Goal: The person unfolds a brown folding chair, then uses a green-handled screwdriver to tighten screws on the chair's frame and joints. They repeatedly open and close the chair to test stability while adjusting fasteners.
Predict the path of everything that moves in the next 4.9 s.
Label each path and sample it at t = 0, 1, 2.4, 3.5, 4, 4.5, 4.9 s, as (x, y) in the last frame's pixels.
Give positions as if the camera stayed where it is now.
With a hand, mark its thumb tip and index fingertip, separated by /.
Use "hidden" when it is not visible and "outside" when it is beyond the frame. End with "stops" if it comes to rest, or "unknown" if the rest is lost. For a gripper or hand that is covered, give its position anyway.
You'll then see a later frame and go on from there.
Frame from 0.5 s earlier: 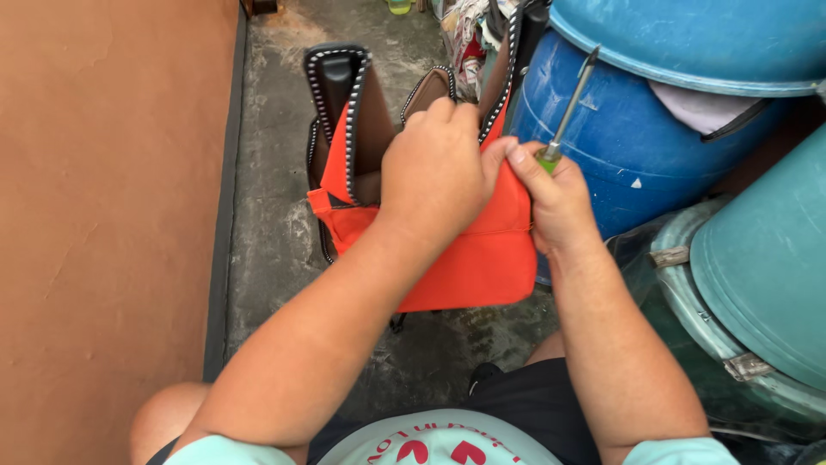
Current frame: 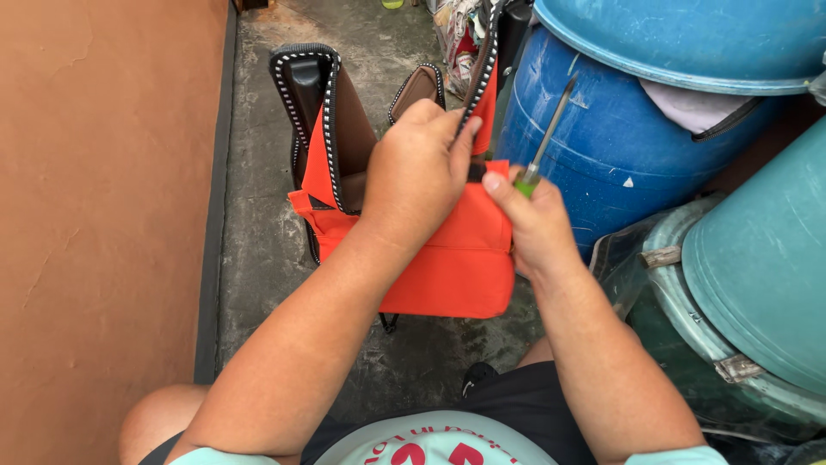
orange fabric pouch: (436, 258) (391, 282) (392, 312) (71, 431) outside outside outside
green-handled screwdriver: (536, 163) (461, 271) (488, 304) (199, 333) (199, 441) (239, 460) (233, 451)
brown folding chair: (374, 149) (402, 163) (419, 170) (381, 276) stops
left hand: (475, 123)/(467, 124) (493, 87)/(491, 77) (403, 150)/(405, 142) (99, 404)/(123, 374) outside outside outside
right hand: (493, 183)/(489, 185) (437, 279)/(437, 289) (465, 311)/(471, 320) (189, 362)/(184, 351) (223, 457)/(213, 444) outside/(244, 447) (250, 457)/(239, 439)

